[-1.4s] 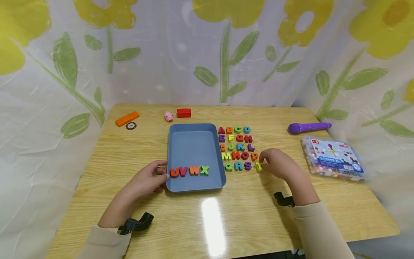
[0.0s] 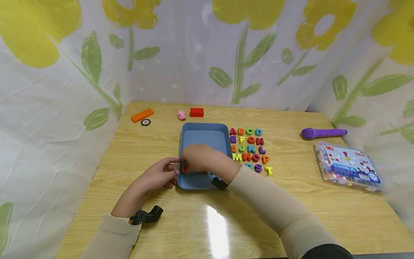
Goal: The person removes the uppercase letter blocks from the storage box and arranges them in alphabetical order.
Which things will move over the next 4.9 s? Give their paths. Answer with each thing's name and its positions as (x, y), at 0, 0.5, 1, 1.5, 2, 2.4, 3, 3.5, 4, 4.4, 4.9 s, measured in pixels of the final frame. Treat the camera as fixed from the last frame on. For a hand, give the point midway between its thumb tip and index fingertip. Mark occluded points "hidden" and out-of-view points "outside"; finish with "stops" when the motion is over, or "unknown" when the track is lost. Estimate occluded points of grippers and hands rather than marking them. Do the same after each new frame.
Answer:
red-orange letter U block: (184, 169) (215, 152) (242, 176) stops
pinkish-red letter V block: (195, 169) (195, 169) (195, 169) (195, 169) (195, 169) (192, 167) (236, 155) (251, 177) stops
right hand: (181, 169) (211, 156) (239, 178) (235, 171) (192, 164) (188, 170) (230, 160) (246, 178) (242, 173) (212, 154) (200, 167)

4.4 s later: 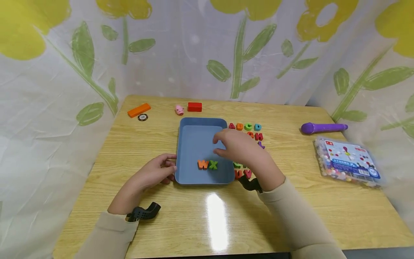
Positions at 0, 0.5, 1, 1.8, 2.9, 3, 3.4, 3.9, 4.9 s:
orange letter W block: (203, 165) (201, 165) (203, 157) (261, 168) (259, 174) stops
green letter X block: (213, 165) (213, 165) (213, 165) (213, 165) (213, 165) (213, 165) (214, 168) (213, 164) (272, 176)
right hand: (209, 150) (198, 164) (199, 159) (255, 170) (226, 153) (217, 156) (208, 162) (209, 164) (265, 178)

